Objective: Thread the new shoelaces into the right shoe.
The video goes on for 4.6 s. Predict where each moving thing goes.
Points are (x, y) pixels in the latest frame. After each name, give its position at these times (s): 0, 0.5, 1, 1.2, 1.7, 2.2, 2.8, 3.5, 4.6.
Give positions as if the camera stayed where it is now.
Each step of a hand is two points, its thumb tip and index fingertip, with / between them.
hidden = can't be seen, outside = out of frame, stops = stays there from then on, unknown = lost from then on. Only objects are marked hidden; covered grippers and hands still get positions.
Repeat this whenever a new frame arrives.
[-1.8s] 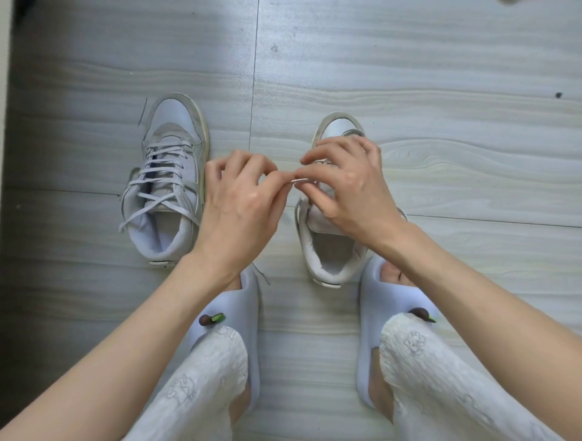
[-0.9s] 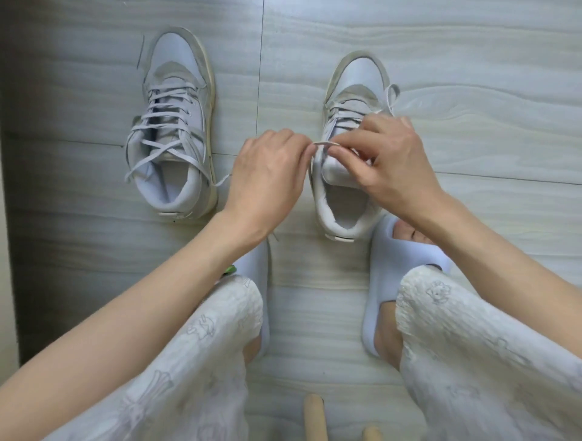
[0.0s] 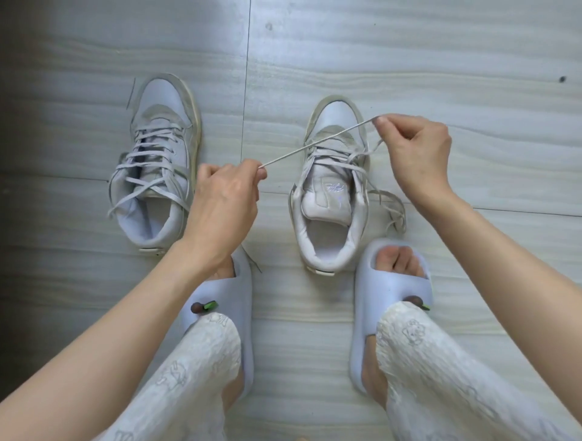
white and grey sneaker: (330, 185) (330, 185) (330, 185) (330, 185) (330, 185) (327, 188) (328, 189) (330, 187) (332, 295)
white shoelace: (318, 142) (334, 147) (331, 128) (344, 129) (322, 130) (328, 130) (329, 137) (323, 128) (307, 238)
left hand: (250, 171)/(257, 177) (234, 173)/(237, 177) (282, 160)/(292, 166) (294, 165)/(292, 176) (304, 162)/(296, 160) (291, 165)/(293, 163) (291, 168)/(295, 163) (277, 136)/(271, 138) (247, 265)/(256, 282)
right hand: (379, 114)/(370, 123) (422, 126)/(411, 139) (317, 148)/(316, 157) (304, 138)/(307, 157) (296, 139)/(300, 151) (320, 178)/(319, 179) (308, 172)/(302, 165) (328, 169)/(330, 172) (438, 205)/(448, 220)

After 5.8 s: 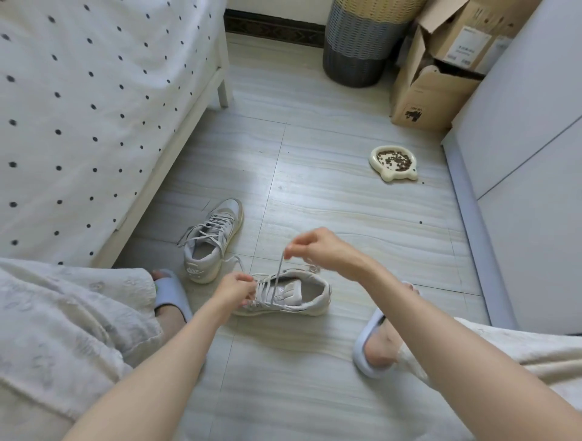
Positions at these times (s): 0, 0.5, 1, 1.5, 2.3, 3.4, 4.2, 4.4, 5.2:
white and grey sneaker: (284, 292) (275, 287) (264, 292) (269, 295) stops
white shoelace: (275, 284) (286, 280) (274, 301) (293, 281) (272, 291) (287, 269) (278, 253) (269, 249) (270, 262)
left hand: (255, 286)/(253, 280) (249, 282)/(249, 274) (268, 311)/(262, 306) (268, 308)/(254, 303) (253, 291)/(248, 277) (279, 262)/(290, 269) (265, 242)/(256, 220) (246, 235)/(232, 217) (244, 240)/(250, 235)
right hand: (286, 249)/(283, 259) (322, 237)/(330, 246) (300, 299)/(306, 292) (332, 256)/(332, 265) (300, 287)/(296, 287) (292, 265)/(292, 272) (293, 278)/(287, 285) (295, 285)/(291, 293) (295, 288)/(291, 295)

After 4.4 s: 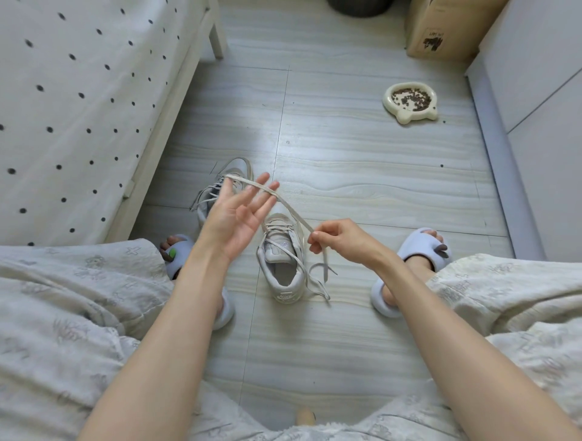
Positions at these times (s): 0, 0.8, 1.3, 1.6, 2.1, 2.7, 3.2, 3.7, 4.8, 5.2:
white and grey sneaker: (282, 253) (282, 253) (282, 253) (282, 253) (283, 251) (282, 249) (278, 250) (272, 250) (280, 253) (306, 249)
white shoelace: (282, 202) (285, 216) (296, 193) (293, 225) (295, 230) (294, 230) (286, 233) (269, 227) (275, 238) (288, 239)
left hand: (257, 187)/(240, 171) (255, 195)/(261, 189) (272, 184)/(277, 185) (275, 242)/(279, 236) (288, 242)/(294, 235) (288, 241)/(295, 232) (270, 233)/(276, 235) (247, 216)/(254, 217) (250, 240)/(243, 249) (216, 213)/(219, 224)
right hand: (312, 236)/(308, 244) (312, 240)/(308, 246) (307, 222)/(318, 224) (311, 229)/(314, 224) (304, 237)/(300, 233) (301, 234)/(296, 236) (287, 246)/(293, 240) (282, 231)/(283, 225) (293, 246)/(293, 240) (320, 243)/(321, 239)

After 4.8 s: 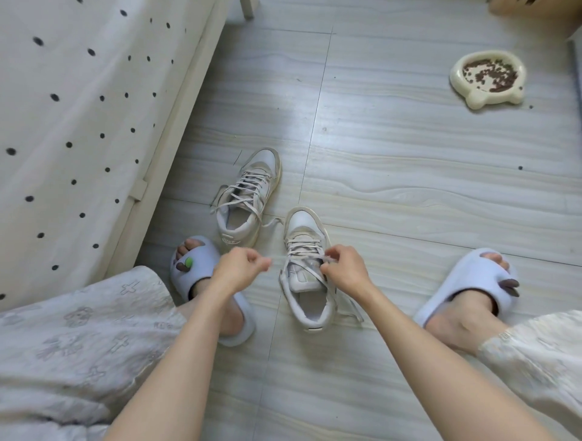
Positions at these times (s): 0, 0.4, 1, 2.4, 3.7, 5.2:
white and grey sneaker: (307, 268) (338, 266) (333, 273) (340, 290) (340, 290) (332, 266)
white shoelace: (303, 257) (319, 262) (322, 256) (312, 252) (349, 249) (330, 253)
left hand: (274, 259)/(265, 270) (236, 227)/(239, 242) (273, 251)/(276, 266) (308, 257)/(311, 258) (292, 273)/(289, 272) (318, 267)/(316, 261)
right hand: (323, 265)/(324, 255) (357, 265)/(357, 258) (353, 271)/(352, 260) (324, 247)/(321, 257) (405, 214)/(397, 236) (326, 271)/(328, 272)

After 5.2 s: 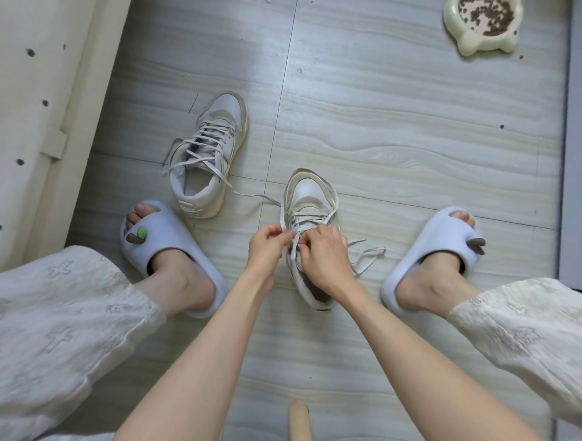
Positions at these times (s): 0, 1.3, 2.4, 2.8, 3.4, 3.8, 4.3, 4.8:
white and grey sneaker: (309, 236) (319, 250) (323, 270) (322, 282) (311, 250) (314, 249) (315, 244) (304, 211)
white shoelace: (306, 221) (336, 198) (333, 238) (358, 281) (327, 249) (346, 252) (342, 266) (320, 230)
left hand: (293, 236)/(290, 231) (296, 150)/(320, 145) (292, 241)/(289, 249) (298, 240)/(287, 254) (287, 216)/(278, 228) (297, 249)/(290, 250) (316, 261)/(311, 263) (282, 220)/(275, 211)
right hand: (302, 241)/(303, 241) (309, 249)/(306, 256) (409, 197)/(389, 213) (430, 215)/(420, 233) (358, 225)/(362, 249) (406, 189)/(395, 214) (397, 212)/(398, 242) (359, 233)/(362, 225)

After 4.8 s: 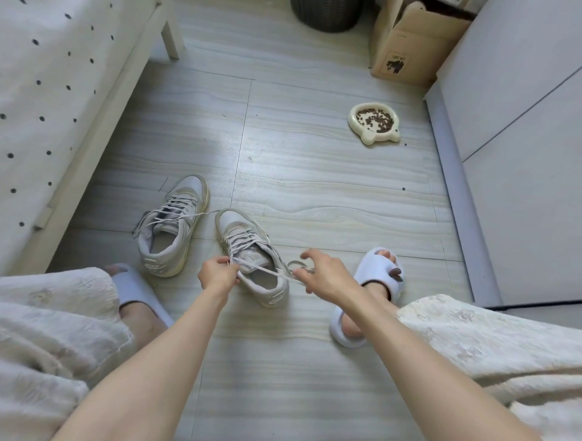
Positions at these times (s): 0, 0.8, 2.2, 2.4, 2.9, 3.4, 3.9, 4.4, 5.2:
white and grey sneaker: (252, 256) (249, 234) (241, 227) stops
white shoelace: (264, 269) (258, 241) (265, 217) (274, 217) (256, 215) (260, 215) (251, 223) (252, 217) (251, 212)
left hand: (237, 269)/(231, 263) (244, 244)/(234, 237) (248, 207)/(252, 200) (265, 204)/(266, 195) (220, 197)/(226, 193) (241, 209)/(240, 202) (210, 208)/(218, 204) (205, 202)/(214, 201) (257, 239)/(258, 232)
right hand: (293, 267)/(298, 263) (291, 247)/(285, 251) (289, 237)/(284, 241) (294, 238)/(288, 241) (293, 236)/(289, 241) (294, 238)/(289, 243) (302, 244)/(296, 250) (299, 243)/(295, 250) (268, 236)/(270, 233)

